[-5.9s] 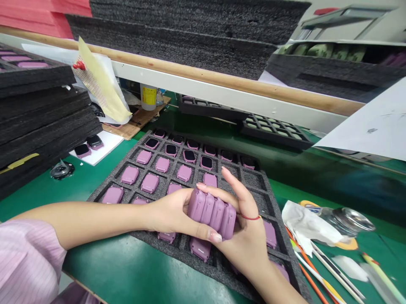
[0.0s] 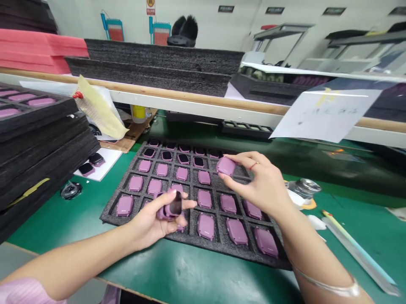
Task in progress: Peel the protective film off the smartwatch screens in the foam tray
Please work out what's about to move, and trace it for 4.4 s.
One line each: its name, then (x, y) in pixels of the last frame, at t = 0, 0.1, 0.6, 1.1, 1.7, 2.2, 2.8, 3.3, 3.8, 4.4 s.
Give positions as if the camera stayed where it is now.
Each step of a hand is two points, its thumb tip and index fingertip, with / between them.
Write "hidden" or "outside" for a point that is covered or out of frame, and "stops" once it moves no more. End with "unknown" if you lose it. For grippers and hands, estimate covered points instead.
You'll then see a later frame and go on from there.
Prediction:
purple smartwatch: (226, 166) (223, 172) (221, 182) stops
purple smartwatch: (174, 204) (173, 205) (179, 210) (178, 209) (177, 212) (177, 212) (178, 216) (179, 212) (180, 214) (206, 187)
purple smartwatch: (167, 209) (165, 210) (170, 211) (166, 213) (165, 214) (164, 215) (165, 214) (164, 214) (163, 212) (173, 201)
purple smartwatch: (160, 212) (159, 213) (162, 214) (159, 214) (158, 216) (156, 217) (158, 212) (158, 215) (156, 210) (162, 201)
left hand: (178, 192)/(186, 197) (177, 191)/(186, 199) (177, 188)/(186, 208) (175, 188)/(190, 201) (171, 188)/(188, 209) (171, 188)/(188, 211) (175, 196)/(182, 219) (171, 189)/(189, 218) (178, 196)/(186, 212) (187, 206)/(184, 201)
right hand: (219, 175)/(221, 160) (221, 176)/(220, 167) (181, 225)/(183, 215) (206, 193)/(206, 195) (173, 226)/(173, 196) (203, 218)/(189, 213) (172, 227)/(172, 198) (178, 223)/(178, 195) (181, 221)/(172, 198) (207, 195)/(204, 176)

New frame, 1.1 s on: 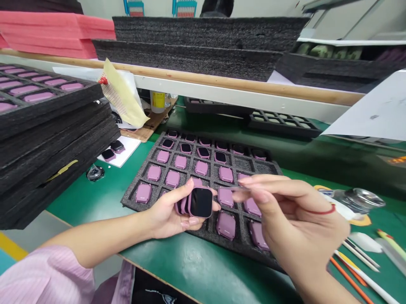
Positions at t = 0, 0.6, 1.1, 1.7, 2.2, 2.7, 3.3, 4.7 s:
purple smartwatch: (200, 203) (200, 205) (201, 205) (201, 209) (203, 206) (203, 207) (233, 182) hidden
purple smartwatch: (188, 204) (187, 204) (185, 205) (186, 204) (189, 206) (189, 204) (202, 196) (205, 205)
purple smartwatch: (180, 205) (179, 207) (179, 208) (181, 202) (180, 206) (179, 201) (183, 192) (186, 208)
left hand: (200, 181)/(214, 196) (195, 179)/(212, 204) (197, 180)/(213, 206) (202, 188)/(205, 213) (197, 180)/(213, 213) (205, 190)/(210, 206) (210, 200)/(205, 195) (198, 181)/(222, 198)
right hand: (238, 189)/(240, 191) (196, 219)/(198, 188) (231, 216)/(219, 209) (194, 220)/(197, 190) (200, 217)/(204, 188) (204, 215)/(198, 190) (233, 192)/(232, 171) (251, 180)/(254, 178)

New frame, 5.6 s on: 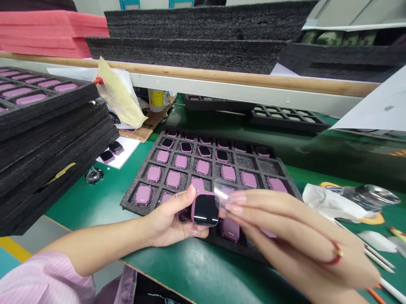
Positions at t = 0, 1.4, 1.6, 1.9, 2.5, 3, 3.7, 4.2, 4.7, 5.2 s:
purple smartwatch: (206, 209) (256, 155) (271, 159) (271, 161) (269, 165) stops
purple smartwatch: (187, 212) (189, 208) (193, 221) (211, 221) (207, 211) (205, 211) stops
left hand: (197, 183)/(220, 204) (194, 173)/(200, 216) (202, 181)/(206, 233) (217, 195)/(229, 216) (204, 183)/(217, 206) (201, 183)/(222, 207) (200, 184)/(207, 209) (201, 182)/(220, 206) (196, 180)/(222, 203) (197, 181)/(217, 206)
right hand: (238, 215)/(229, 210) (250, 166)/(259, 147) (269, 157)/(274, 150) (268, 161)/(261, 156) (203, 227)/(211, 221) (242, 204)/(247, 208) (203, 227)/(204, 217) (239, 191)/(245, 201) (266, 182)/(278, 178) (245, 241)/(208, 226)

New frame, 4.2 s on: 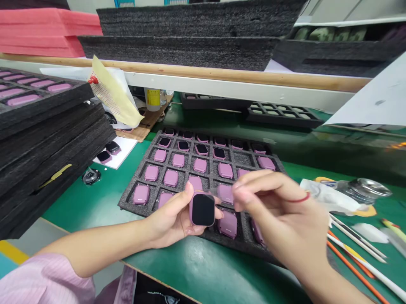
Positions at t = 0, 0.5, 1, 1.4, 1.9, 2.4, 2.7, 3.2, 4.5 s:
purple smartwatch: (202, 209) (201, 207) (200, 208) (203, 213) (201, 207) (200, 207) (241, 146) hidden hidden
set of four purple smartwatches: (192, 148) (192, 148) (192, 148) (192, 148) (192, 148) (192, 148) (192, 148) (192, 148) (180, 141)
left hand: (197, 180)/(217, 204) (192, 178)/(218, 200) (193, 179)/(214, 203) (199, 184)/(211, 208) (196, 176)/(212, 204) (198, 177)/(215, 201) (199, 183)/(204, 202) (217, 208)/(210, 218) (223, 218)/(209, 220)
right hand: (235, 188)/(241, 198) (261, 178)/(272, 174) (241, 237)/(204, 223) (193, 222)/(195, 192) (196, 222)/(200, 190) (196, 218)/(198, 191) (232, 153)/(238, 143) (221, 150)/(221, 142) (179, 142)/(178, 134)

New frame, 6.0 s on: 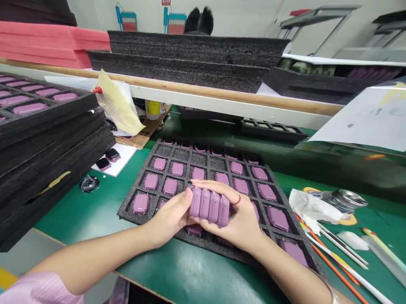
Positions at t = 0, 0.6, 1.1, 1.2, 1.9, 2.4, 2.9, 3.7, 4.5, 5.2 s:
set of four purple smartwatches: (209, 206) (200, 209) (206, 210) (208, 208) (235, 221) (224, 224) (214, 221) (212, 220) (219, 221) (216, 225)
small white wipe: (353, 241) (353, 241) (353, 241) (353, 241) (359, 237) (360, 197) (220, 227) (218, 226) (362, 236) hidden
crumpled white cloth: (312, 207) (312, 207) (312, 207) (312, 207) (312, 207) (312, 207) (312, 207) (312, 207) (312, 207) (304, 196)
left hand: (193, 185)/(212, 198) (219, 219)/(210, 198) (223, 236)/(206, 188) (219, 229)/(203, 189) (228, 234)/(209, 199) (224, 243)/(211, 209) (224, 242)/(212, 211) (226, 245)/(213, 213) (225, 237)/(213, 211) (225, 242)/(211, 211)
right hand: (195, 213)/(194, 187) (192, 218)/(186, 196) (190, 225)/(189, 192) (189, 219)/(190, 189) (353, 227)/(362, 226) (346, 183)/(354, 186) (225, 223)/(217, 224) (222, 220)/(217, 225) (353, 232)/(369, 246) (304, 198)/(311, 207)

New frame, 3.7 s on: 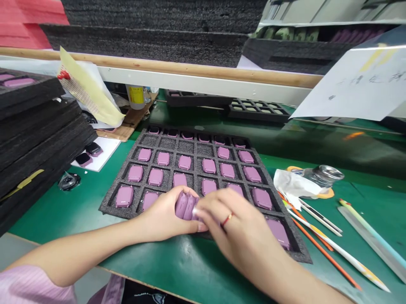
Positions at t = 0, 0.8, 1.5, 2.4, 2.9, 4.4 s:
small white wipe: (195, 212) (336, 207) hidden hidden (324, 207) (324, 207)
crumpled white cloth: (294, 185) (294, 185) (284, 175) (265, 182) (290, 204) (290, 204)
left hand: (208, 229)/(197, 199) (206, 222)/(197, 197) (206, 227)/(195, 198) (208, 237)/(194, 197) (202, 218)/(192, 186) (183, 181)/(199, 193)
right hand: (201, 206)/(198, 210) (328, 204)/(342, 215) (285, 176)/(291, 184) (277, 179)/(276, 182) (176, 213)/(168, 171) (177, 217)/(193, 155)

